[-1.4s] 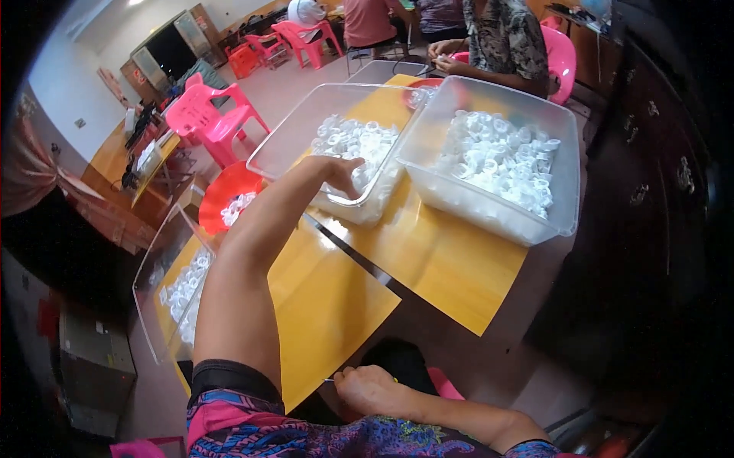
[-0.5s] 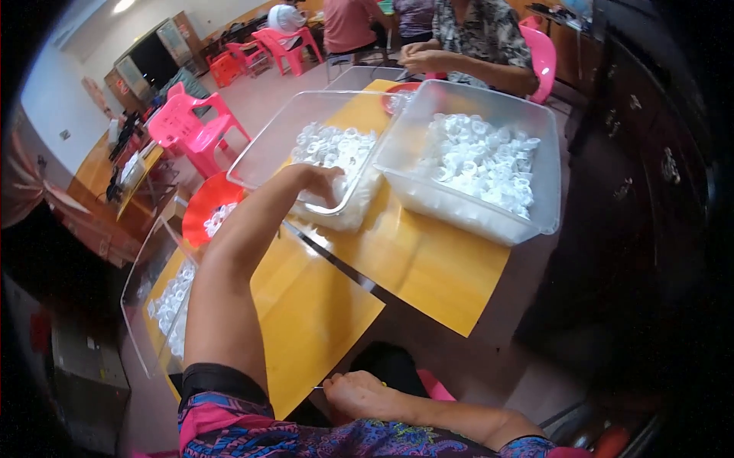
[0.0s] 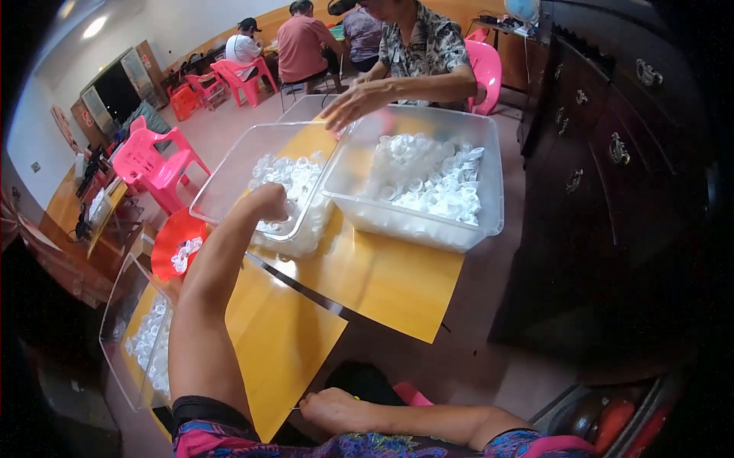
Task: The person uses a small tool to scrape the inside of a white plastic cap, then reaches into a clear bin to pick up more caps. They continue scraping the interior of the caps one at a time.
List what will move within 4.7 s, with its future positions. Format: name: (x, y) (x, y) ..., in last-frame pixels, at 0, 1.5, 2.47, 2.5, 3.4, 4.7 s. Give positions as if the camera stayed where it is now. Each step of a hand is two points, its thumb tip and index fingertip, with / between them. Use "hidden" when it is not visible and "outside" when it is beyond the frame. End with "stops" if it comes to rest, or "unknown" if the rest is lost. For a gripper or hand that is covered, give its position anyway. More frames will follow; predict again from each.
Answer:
handful of white plastic caps: (284, 211) (211, 342) (218, 367) stops
left hand: (283, 219)/(279, 211) (210, 353)/(200, 344) (222, 386)/(202, 377) (221, 386)/(203, 377) (183, 359)/(158, 348) (151, 402)/(140, 389)
right hand: (322, 424)/(314, 412) (319, 405)/(317, 403) (314, 405)/(300, 397) (313, 405)/(299, 397) (305, 420)/(303, 414) unknown

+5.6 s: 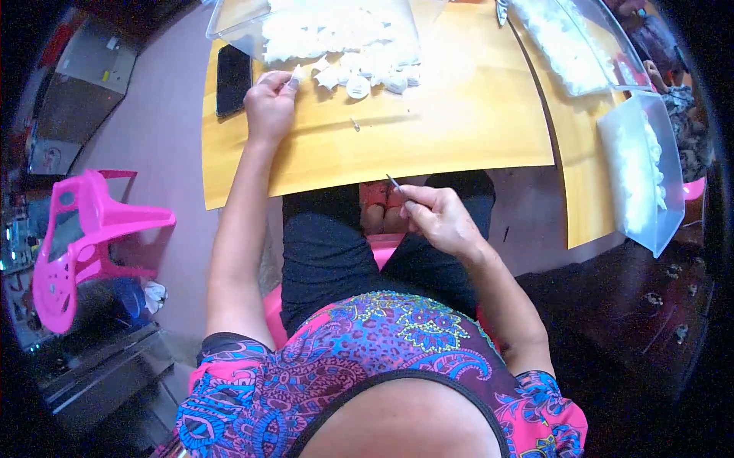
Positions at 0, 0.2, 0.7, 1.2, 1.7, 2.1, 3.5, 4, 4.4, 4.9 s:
small screwdriver with yellow handle: (398, 188) (414, 169) (440, 170) (444, 178) (440, 173) (418, 183) stops
round white plastic cap: (295, 78) (337, 108) (421, 178) (425, 185) (392, 169) (394, 170) (406, 179) stops
left hand: (296, 80)/(293, 75) (323, 115)/(337, 107) (413, 196)/(415, 188) (419, 202)/(425, 168) (392, 185)/(390, 147) (393, 191)/(388, 148) (401, 191)/(403, 160) stops
right hand: (408, 206)/(394, 195) (418, 188)/(410, 172) (437, 183)/(425, 178) (435, 189)/(424, 181) (443, 188)/(429, 165) (437, 200)/(422, 173) (444, 205)/(423, 173) (441, 210)/(419, 179) (442, 208)/(421, 179) (439, 206)/(421, 185)

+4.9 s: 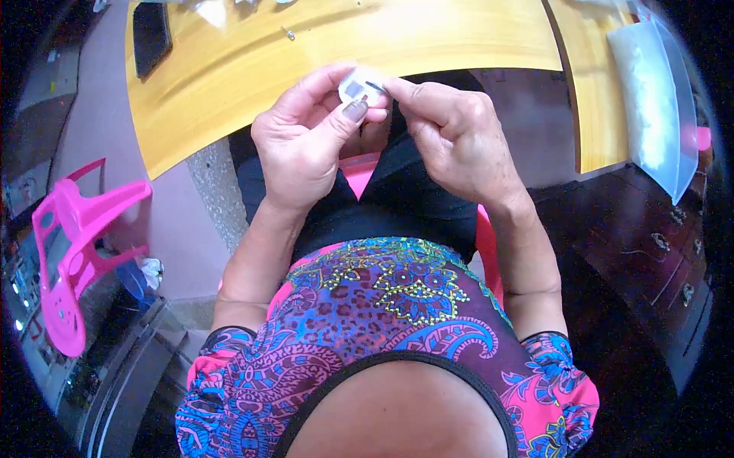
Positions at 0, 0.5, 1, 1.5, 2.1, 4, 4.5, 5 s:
small screwdriver with yellow handle: (380, 88) (383, 91) (382, 90) (379, 101) (381, 92) (380, 107) (372, 111) (395, 99)
left hand: (358, 101)/(354, 65) (351, 95)/(350, 62) (363, 101)/(359, 66) (362, 114)/(360, 78) (355, 101)/(347, 55) (356, 107)/(369, 72) (343, 88)/(364, 69) (353, 98)/(359, 75)
right hand: (412, 119)/(381, 93) (414, 130)/(395, 89) (424, 118)/(397, 82) (391, 134)/(408, 120) (403, 146)/(402, 98) (414, 145)/(405, 110) (396, 148)/(409, 138) (432, 144)/(417, 98)

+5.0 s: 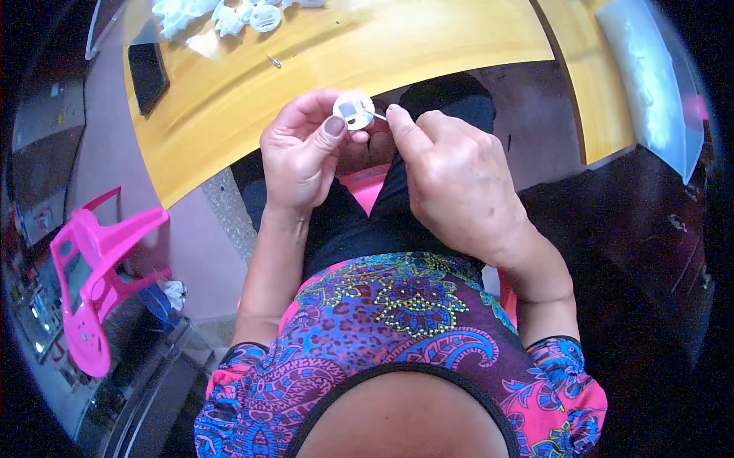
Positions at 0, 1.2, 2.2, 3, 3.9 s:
round white plastic cap: (353, 111) (363, 125) (369, 119) stops
left hand: (339, 120)/(343, 96) (354, 135)/(353, 115) (356, 125)/(360, 104) (355, 123)/(355, 105) (356, 128)/(356, 109)
right hand: (422, 156)/(401, 113) (403, 164)/(405, 137) (424, 171)/(417, 131) (408, 161)/(413, 145) (407, 163)/(413, 150)

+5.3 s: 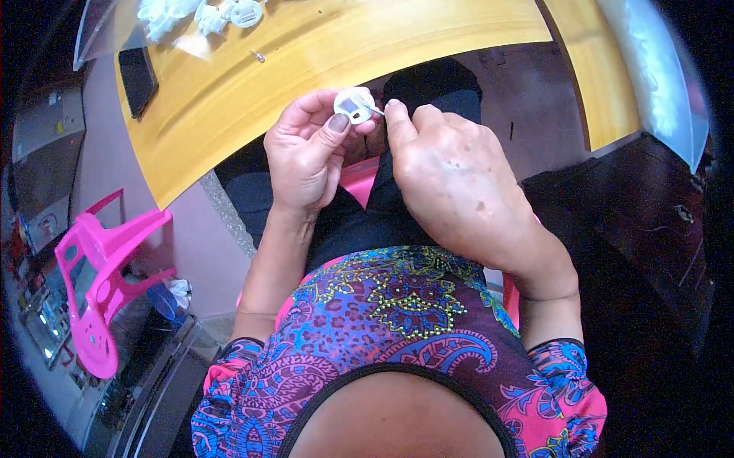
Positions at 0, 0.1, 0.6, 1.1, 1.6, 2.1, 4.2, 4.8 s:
small screwdriver with yellow handle: (377, 111) (376, 110) (373, 115) (381, 111) (379, 111) (372, 113) (367, 120) (384, 89)
left hand: (345, 115)/(344, 92) (344, 116)/(343, 94) (345, 116)/(348, 96) (330, 106)/(344, 86) (349, 118)/(351, 94) (349, 122)/(349, 95) (339, 132)/(344, 91) (142, 6)/outside
right hand: (417, 156)/(403, 107) (412, 155)/(398, 107) (408, 160)/(395, 116) (426, 156)/(408, 114) (414, 152)/(404, 113) (402, 151)/(397, 115) (412, 155)/(388, 105) (430, 123)/(397, 75)

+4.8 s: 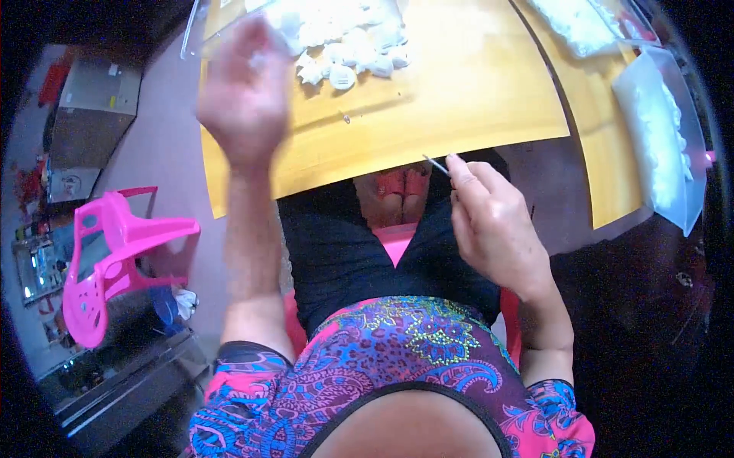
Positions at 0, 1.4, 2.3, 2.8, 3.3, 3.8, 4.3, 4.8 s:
small screwdriver with yellow handle: (442, 168) (438, 163) (408, 175) (407, 175) (409, 180) (412, 173) stops
round white plastic cap: (342, 77) (413, 179) (393, 169) (395, 170) (395, 168) (400, 173) stops
left hand: (282, 45)/(265, 15) (396, 183)/(399, 169) (384, 189)/(387, 154) (392, 184)/(388, 151) (390, 186)/(389, 153) (394, 191)/(393, 157) (379, 171)/(391, 151) (388, 175)/(394, 153)
right hand: (468, 197)/(452, 161) (434, 183)/(424, 174) (436, 206)/(415, 168) (451, 198)/(411, 164) (444, 209)/(412, 170) (452, 197)/(418, 164) (464, 197)/(432, 160) (455, 208)/(430, 165)

